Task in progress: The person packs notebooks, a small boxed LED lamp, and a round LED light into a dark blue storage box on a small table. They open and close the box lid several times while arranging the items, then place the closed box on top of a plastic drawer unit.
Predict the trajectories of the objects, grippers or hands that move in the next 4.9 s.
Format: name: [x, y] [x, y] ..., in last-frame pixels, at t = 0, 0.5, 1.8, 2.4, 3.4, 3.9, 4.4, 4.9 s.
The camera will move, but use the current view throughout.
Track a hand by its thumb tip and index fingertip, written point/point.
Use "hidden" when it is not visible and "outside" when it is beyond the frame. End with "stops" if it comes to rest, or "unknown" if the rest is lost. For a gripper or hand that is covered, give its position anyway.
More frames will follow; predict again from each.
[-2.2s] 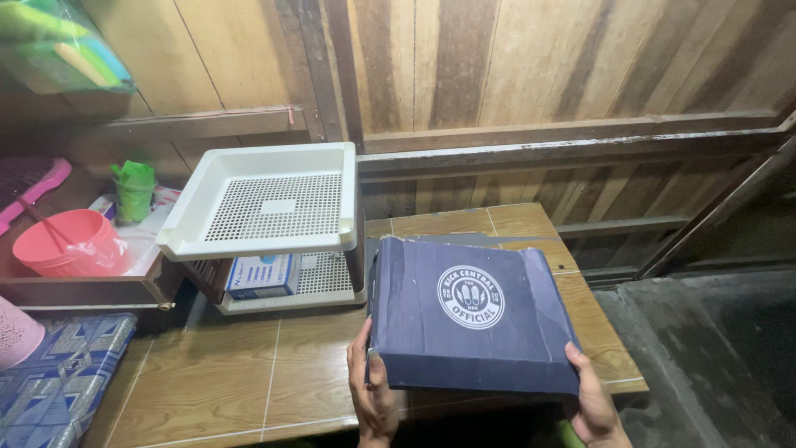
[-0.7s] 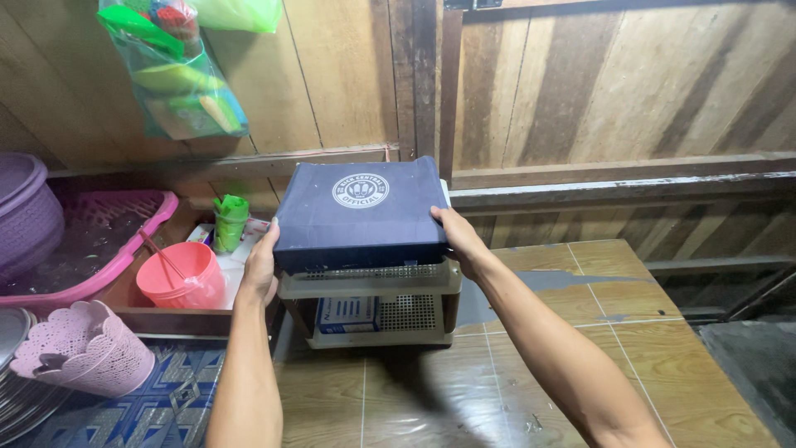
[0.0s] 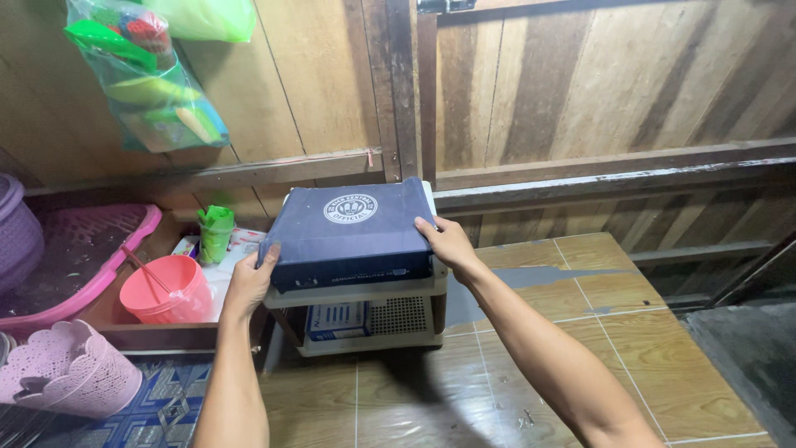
dark blue cardboard box with white logo: [351, 233] [350, 233] [363, 234] [380, 231] stops
white two-tier plastic rack: [361, 299] [361, 299] [361, 299] [381, 296] [377, 296] stops
left hand: [278, 244]/[283, 249] [285, 257]/[255, 229] [282, 266]/[278, 259] [299, 261]/[297, 258] [286, 268]/[289, 264] [281, 266]/[286, 263] [282, 268]/[282, 260] [265, 252]/[281, 254]
right hand: [417, 221]/[414, 224] [417, 226]/[419, 212] [440, 238]/[451, 232] [462, 235]/[468, 231] [480, 239]/[458, 238] [474, 238]/[454, 239] [473, 229]/[457, 231] [475, 223]/[460, 228]

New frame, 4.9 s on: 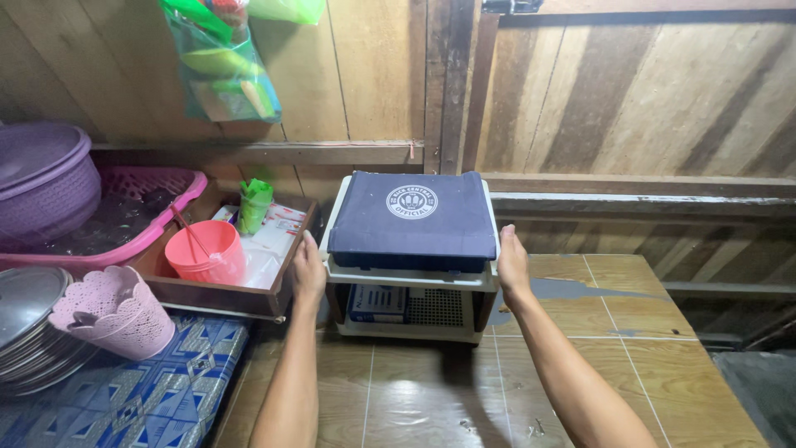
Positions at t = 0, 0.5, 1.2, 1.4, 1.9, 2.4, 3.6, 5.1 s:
left hand: [310, 229]/[321, 233] [318, 236]/[322, 238] [340, 224]/[332, 232] [347, 224]/[333, 234] [355, 216]/[333, 233] [354, 212]/[336, 230] [337, 215]/[319, 233] [333, 215]/[321, 228]
right hand: [512, 226]/[495, 230] [512, 230]/[491, 233] [496, 219]/[487, 220] [484, 219]/[482, 227] [478, 214]/[475, 228] [476, 218]/[472, 227] [472, 194]/[472, 215] [476, 179]/[445, 197]

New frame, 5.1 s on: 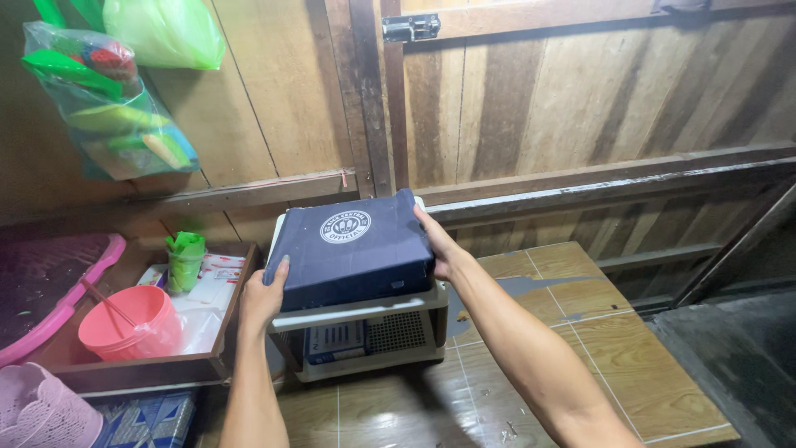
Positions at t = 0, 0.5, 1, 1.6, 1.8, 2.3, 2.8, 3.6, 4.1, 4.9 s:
dark blue cardboard box with white logo: [352, 249] [348, 247] [353, 249] [340, 232] [341, 233] [355, 201] [472, 194] [581, 321] [591, 323] [594, 319]
left hand: [288, 261]/[278, 276] [284, 263]/[278, 278] [290, 261]/[272, 277] [281, 259]/[280, 271] [282, 260]/[280, 267] [260, 233]/[254, 234] [393, 254]/[394, 238] [529, 360]/[518, 344] [541, 346]/[515, 331] [356, 363]/[336, 361]
right hand: [418, 206]/[392, 226] [396, 208]/[401, 226] [404, 231]/[416, 250] [389, 221]/[400, 225] [395, 202]/[395, 215] [420, 191]/[414, 203] [579, 213]/[552, 209] [645, 333]/[633, 340] [646, 336]/[652, 330] [484, 395]/[483, 371]

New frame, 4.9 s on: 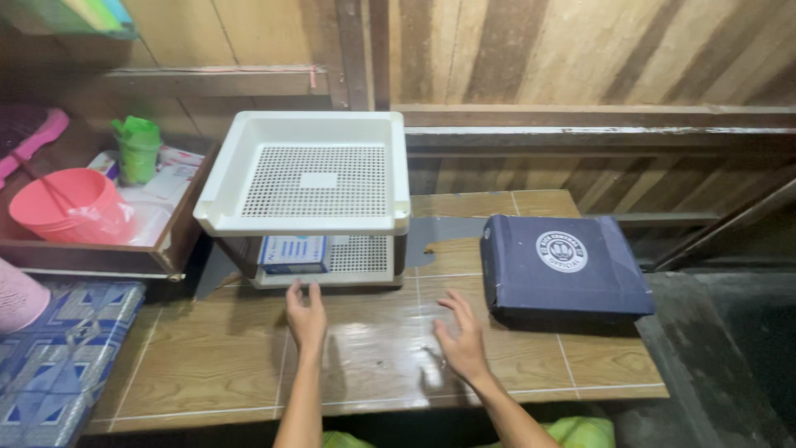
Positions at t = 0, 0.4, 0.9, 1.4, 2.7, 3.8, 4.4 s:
small blue and white LED lamp box: [295, 253] [291, 249] [294, 246] [309, 259] [461, 271] [476, 277] [476, 277]
left hand: [318, 278]/[300, 273] [295, 242]/[251, 238] [294, 238]/[260, 234] [294, 272]/[277, 260] [419, 279]/[408, 268] [489, 296]/[464, 291] [502, 293]/[482, 286]
right hand: [437, 323]/[440, 301] [311, 250]/[335, 244] [314, 231]/[323, 238] [346, 257]/[348, 253] [459, 285]/[471, 273] [599, 304]/[599, 317] [604, 294]/[620, 311]

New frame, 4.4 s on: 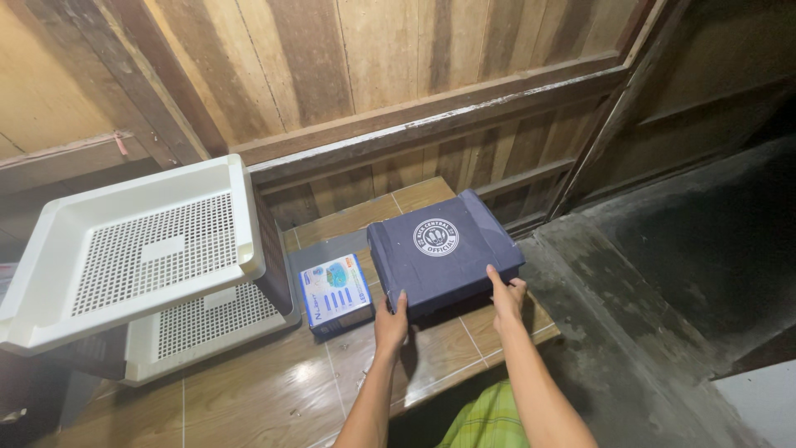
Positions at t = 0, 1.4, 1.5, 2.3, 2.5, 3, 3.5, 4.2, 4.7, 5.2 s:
dark blue cardboard box with white logo: [442, 253] [449, 284] [449, 286] [444, 275] [445, 275] [457, 276] [483, 275] [451, 293] [435, 297] [447, 291]
stack of yellow, green and light blue notebooks: hidden [435, 308] [435, 310] [447, 292] [469, 287] [517, 381] [438, 308] [353, 355] [346, 381] [339, 390]
left hand: [403, 292]/[388, 292] [367, 235]/[369, 230] [367, 239]/[368, 235] [362, 228]/[365, 224] [364, 234]/[365, 229] [388, 324]/[391, 296] [401, 337]/[403, 312] [327, 359]/[343, 342] [322, 391]/[337, 370] [317, 399]/[332, 377]
right hand: [488, 261]/[509, 271] [438, 290]/[470, 265] [436, 293]/[469, 266] [479, 275]/[474, 272] [508, 281]/[500, 275] [552, 385]/[525, 357] [477, 335]/[487, 309] [522, 312]/[545, 300] [514, 357]/[513, 307] [543, 237]/[540, 222]

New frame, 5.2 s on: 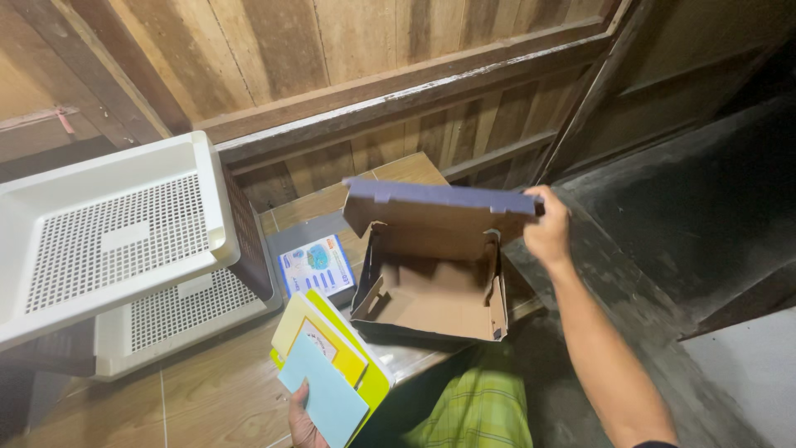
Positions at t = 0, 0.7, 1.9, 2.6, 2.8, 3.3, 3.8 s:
stack of yellow, green and light blue notebooks: [328, 371] [349, 372] [414, 301] [414, 307] [412, 305] [425, 271] [434, 287]
left hand: [306, 381]/[320, 358] [322, 385]/[337, 361] [382, 306]/[390, 297] [374, 299]/[392, 292] [386, 298]/[393, 290] [419, 294]/[415, 286] [415, 309]/[402, 285]
right hand: [528, 211]/[526, 195] [498, 212]/[493, 225] [451, 275]/[450, 274] [446, 295]/[435, 283] [448, 296]/[435, 285] [450, 278]/[452, 241] [456, 294]/[446, 274]

